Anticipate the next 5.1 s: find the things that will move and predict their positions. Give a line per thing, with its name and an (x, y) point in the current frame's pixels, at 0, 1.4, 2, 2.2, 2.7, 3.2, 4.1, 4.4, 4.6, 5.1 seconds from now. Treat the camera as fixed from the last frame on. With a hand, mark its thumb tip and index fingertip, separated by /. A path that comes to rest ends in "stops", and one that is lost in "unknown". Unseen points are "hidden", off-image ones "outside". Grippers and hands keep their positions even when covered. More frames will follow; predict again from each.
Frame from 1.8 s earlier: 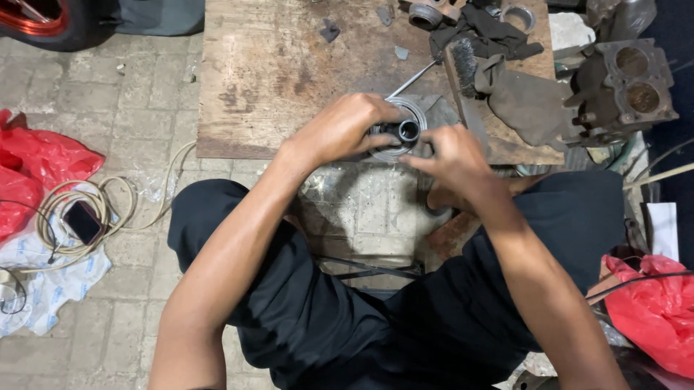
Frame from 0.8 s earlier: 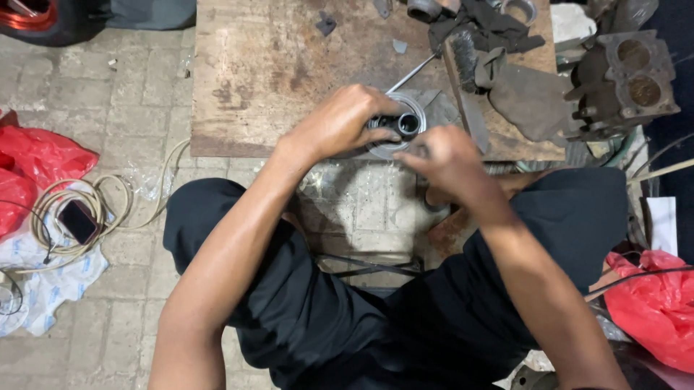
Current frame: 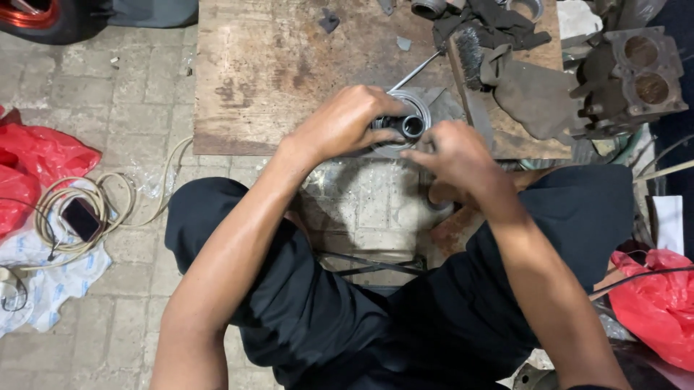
small piece of gray sandpaper: (426, 146) hidden (436, 135) (416, 143) (420, 141) (424, 140) (426, 136) stops
right hand: (405, 159)/(427, 153) (399, 150)/(418, 147) (414, 155)/(436, 155) (396, 155)/(426, 150) (399, 158)/(422, 152) (404, 155)/(420, 150) (406, 153)/(425, 146) (390, 150)/(419, 135) (409, 155)/(426, 141) (409, 153)/(426, 149)

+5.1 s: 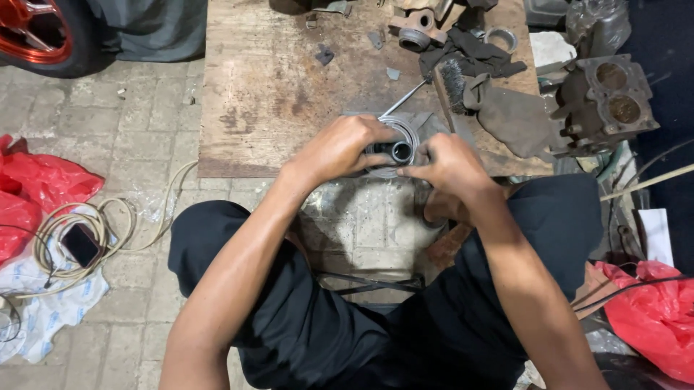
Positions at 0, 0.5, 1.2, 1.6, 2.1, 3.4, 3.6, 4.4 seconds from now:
small piece of gray sandpaper: (421, 156) (420, 156) hidden hidden hidden (401, 173) (393, 173) (396, 171)
right hand: (404, 175)/(420, 171) (407, 173)/(423, 173) (387, 177)/(410, 162) (394, 177)/(414, 172) (383, 173)/(403, 167) (386, 177)/(407, 172) (373, 176)/(399, 173) (379, 170)/(396, 167)

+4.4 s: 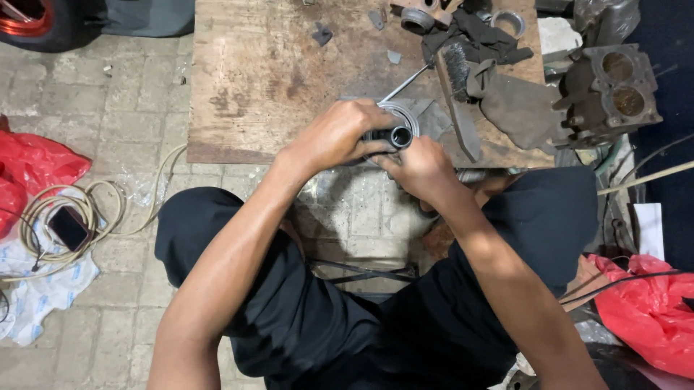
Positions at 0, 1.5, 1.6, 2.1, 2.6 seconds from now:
small piece of gray sandpaper: (395, 158) (401, 158) stops
right hand: (377, 157)/(395, 154) (383, 165)/(398, 158) (393, 165)/(413, 158) stops

